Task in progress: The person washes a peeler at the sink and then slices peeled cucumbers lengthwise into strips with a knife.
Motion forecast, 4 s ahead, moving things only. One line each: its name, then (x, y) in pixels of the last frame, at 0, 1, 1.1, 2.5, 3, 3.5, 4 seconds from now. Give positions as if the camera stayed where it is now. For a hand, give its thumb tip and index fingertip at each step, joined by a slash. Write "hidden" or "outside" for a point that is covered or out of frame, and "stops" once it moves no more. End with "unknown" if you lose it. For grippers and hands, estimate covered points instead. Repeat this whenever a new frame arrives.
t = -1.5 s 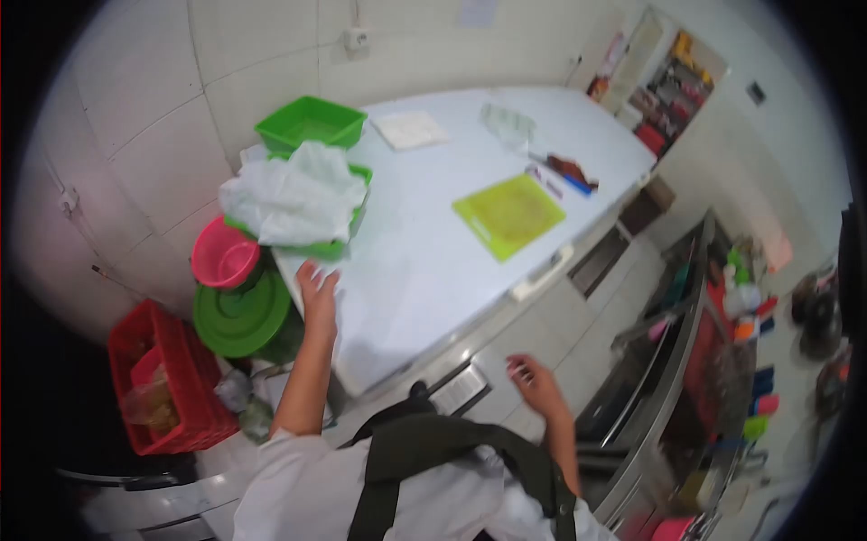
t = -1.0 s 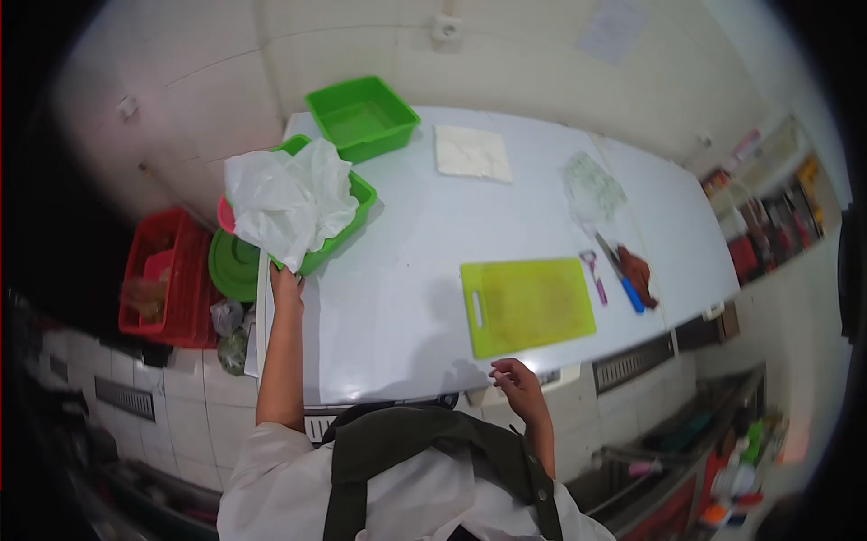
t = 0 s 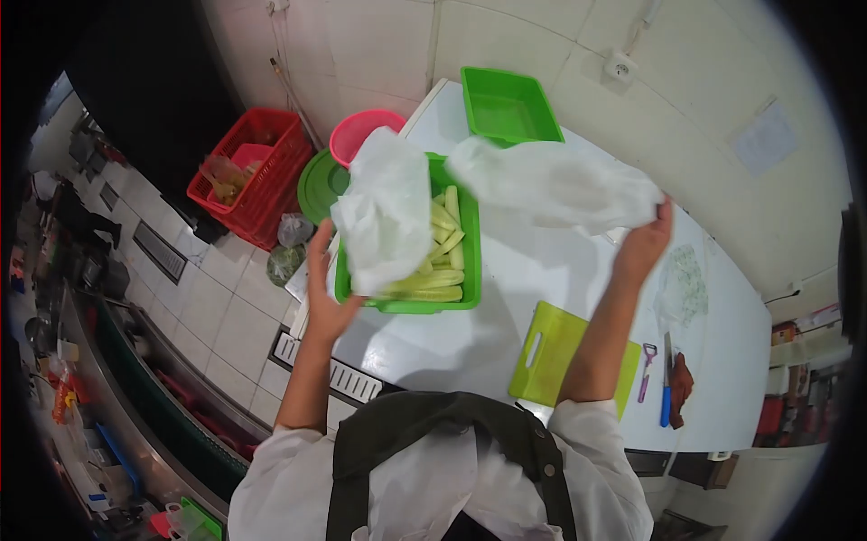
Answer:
green tub of peeled cucumbers: (410, 241) (443, 246) (443, 246) (443, 246) hidden hidden hidden
white plastic bag: (558, 187) (652, 295) (652, 295) (652, 295) hidden hidden hidden
white plastic bag: (385, 210) (601, 345) (596, 341) (642, 420) hidden hidden hidden
purple peeler: (646, 371) (646, 371) (646, 371) (633, 466) outside outside outside
left hand: (374, 284)/(329, 226) (596, 335)/(597, 326) (585, 325)/(583, 317) (614, 479)/(630, 457) outside outside outside
right hand: (643, 200)/(651, 185) (597, 358)/(608, 325) (605, 378)/(611, 349) (636, 492)/(629, 478) outside unknown

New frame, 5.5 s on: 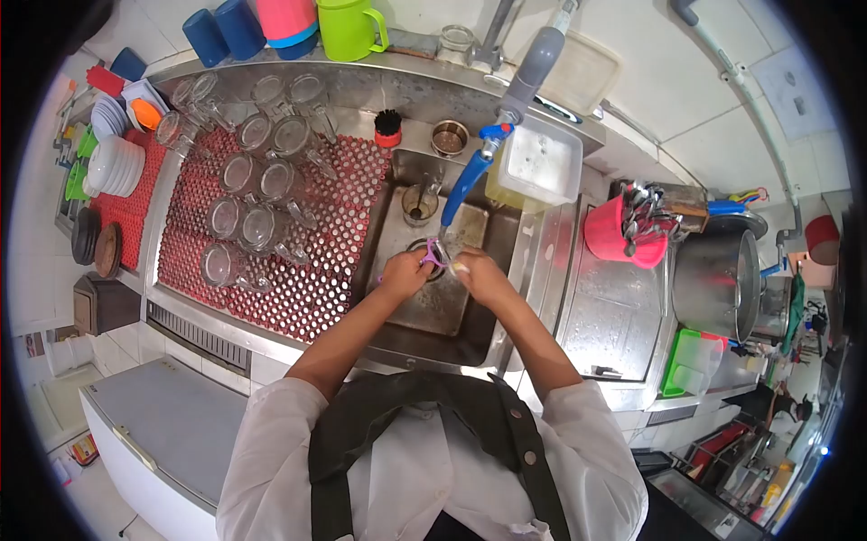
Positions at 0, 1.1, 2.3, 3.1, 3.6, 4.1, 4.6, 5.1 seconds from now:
purple peeler: (427, 258) (444, 237) hidden hidden hidden hidden hidden hidden
yellow sponge: (458, 266) (533, 155) hidden hidden hidden hidden hidden hidden
left hand: (432, 264)/(430, 257) (451, 228)/(454, 239) (125, 264)/(136, 223) (131, 275)/(135, 265) (125, 269)/(134, 262) (127, 339)/(125, 319) (275, 518)/(275, 515) outside
right hand: (459, 270)/(456, 260) (495, 195)/(493, 190) unknown

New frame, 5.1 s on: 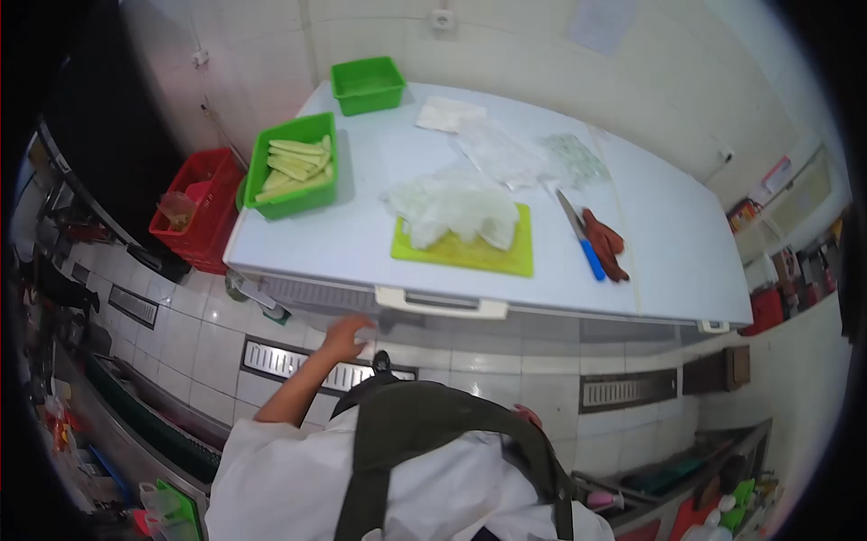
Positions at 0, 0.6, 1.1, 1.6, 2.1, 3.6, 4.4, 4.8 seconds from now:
white plastic bag: (504, 153) (504, 153) (504, 153) (504, 153) (504, 153) (488, 138) (438, 157) (404, 112)
left hand: (376, 345)/(375, 328) (336, 344)/(332, 353) (432, 228)/(418, 207) (385, 183)/(396, 178) (430, 200)/(436, 173) (430, 207)/(443, 182) (415, 142)/(403, 132) (391, 123)/(400, 115)
right hand: (524, 409)/(514, 410) (481, 382)/(498, 385) (495, 213)/(503, 203) (516, 184)/(500, 179) (471, 225)/(477, 196) (497, 110)/(505, 101) (434, 160)/(426, 153) (458, 137)/(470, 113)

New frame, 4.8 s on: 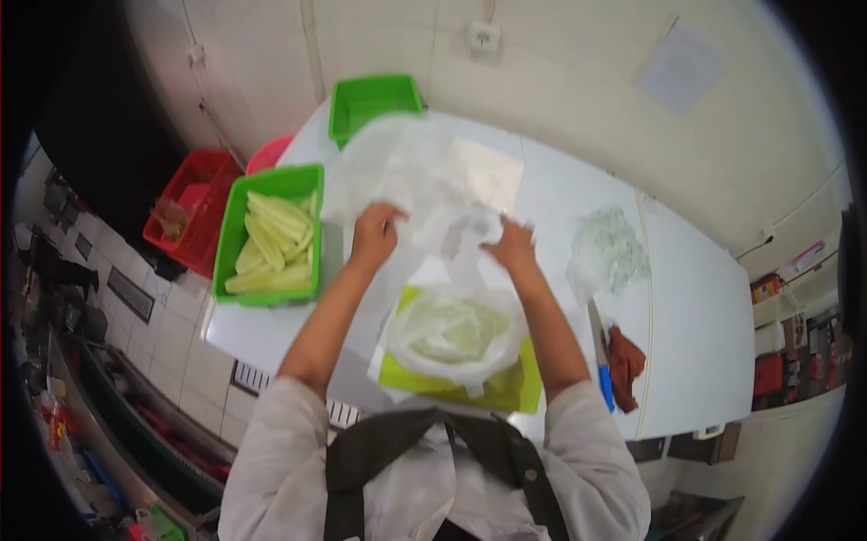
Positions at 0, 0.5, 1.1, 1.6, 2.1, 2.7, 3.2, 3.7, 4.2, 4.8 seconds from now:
white plastic bag: (413, 183) (385, 225) (432, 228) (444, 244) (428, 234) (438, 223) (438, 234) stops
blue-handled knife: (600, 356) (600, 356) (600, 356) (600, 356) (600, 356) (600, 356) (600, 353) (600, 351) (600, 349) (515, 368)
peeled cucumber half: hidden hidden hidden hidden hidden hidden hidden (267, 220) (268, 195) (410, 331)
left hand: (389, 219)/(402, 210) (347, 237)/(333, 225) (359, 237)/(364, 222) (386, 216)/(394, 224) (404, 243)/(415, 217) (404, 223)/(410, 194) (405, 209)/(395, 191) (261, 230)/(252, 231) (270, 214)/(278, 214) (399, 306)/(429, 300)
right hand: (481, 236)/(504, 199) (417, 197)/(428, 189) (506, 200)/(495, 191) (454, 244)/(455, 217) (443, 263)/(432, 218) (486, 219)/(487, 210) (465, 267)/(467, 262) (599, 303)/(609, 289) (599, 383)/(610, 364) (533, 401)/(537, 384)

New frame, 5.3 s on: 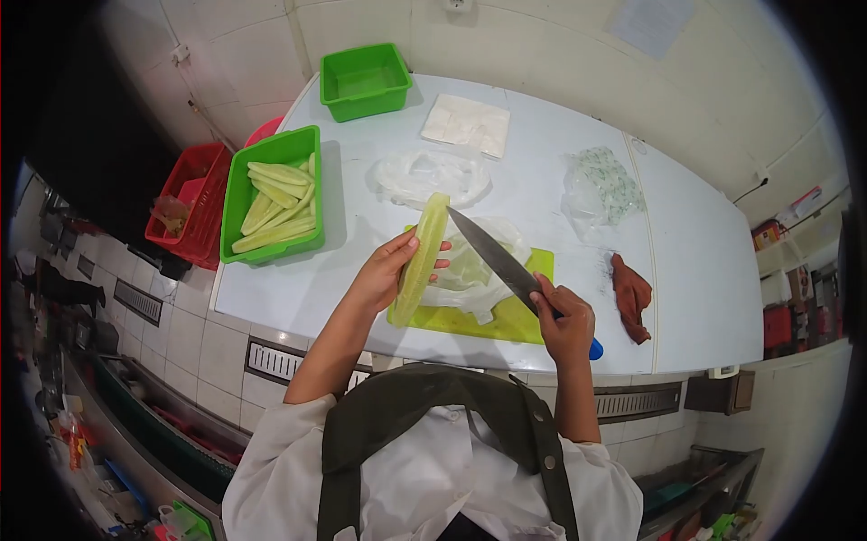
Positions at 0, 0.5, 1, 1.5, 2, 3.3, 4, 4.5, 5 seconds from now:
blue-handled knife: (522, 280) (523, 276) (522, 280) (502, 293) (514, 288) (494, 309) (488, 311) (481, 309) (505, 302)
peeled cucumber half: (420, 260) (421, 257) (422, 254) (422, 230) (426, 225) (424, 210) (405, 185) stops
left hand: (414, 238)/(433, 227) (417, 235)/(433, 222) (420, 231)/(433, 218) (415, 207)/(428, 191) (416, 201)/(432, 186) (409, 202)/(435, 193) (395, 191)/(420, 180) (392, 191)/(414, 176) (396, 196)/(402, 176)
right hand: (536, 295)/(539, 275) (539, 292)/(542, 271) (534, 292)/(536, 274) (517, 302)/(517, 288) (531, 302)/(531, 287) (507, 318)/(505, 304) (503, 322)/(502, 308) (493, 322)/(494, 309) (523, 321)/(526, 315)

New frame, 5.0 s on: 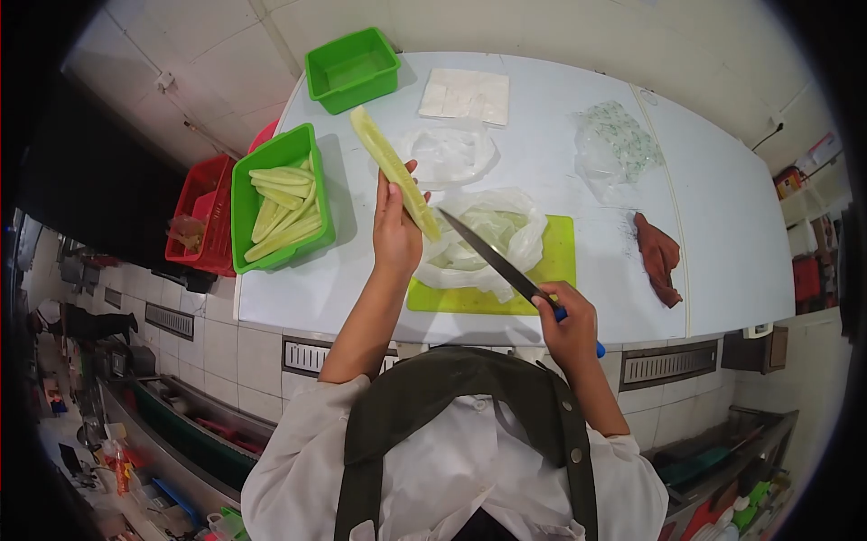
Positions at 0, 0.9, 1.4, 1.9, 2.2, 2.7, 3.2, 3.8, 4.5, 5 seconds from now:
blue-handled knife: (519, 280) (523, 277) (524, 280) (527, 300) (527, 300) (543, 313) (524, 301) (534, 301) (515, 295) (511, 292)
peeled cucumber half: (397, 173) (392, 183) (374, 177) (434, 205) (448, 211) (454, 248) (463, 227) (459, 245) (456, 217) (462, 220)
left hand: (388, 183)/(394, 161) (405, 200)/(386, 168) (384, 190)/(367, 160) (437, 219)/(435, 194) (452, 226)/(455, 206) (453, 237)/(459, 241) (466, 225)/(469, 221) (458, 233)/(467, 239) (443, 215)/(466, 212) (450, 217)/(472, 213)
right hand: (540, 299)/(543, 292) (523, 283)/(519, 274) (533, 290)/(528, 279) (543, 315)/(544, 309) (539, 313)/(540, 308) (551, 323)/(554, 320) (531, 310)/(534, 307) (544, 313)/(546, 308) (525, 306)/(522, 305) (520, 305)/(517, 302)

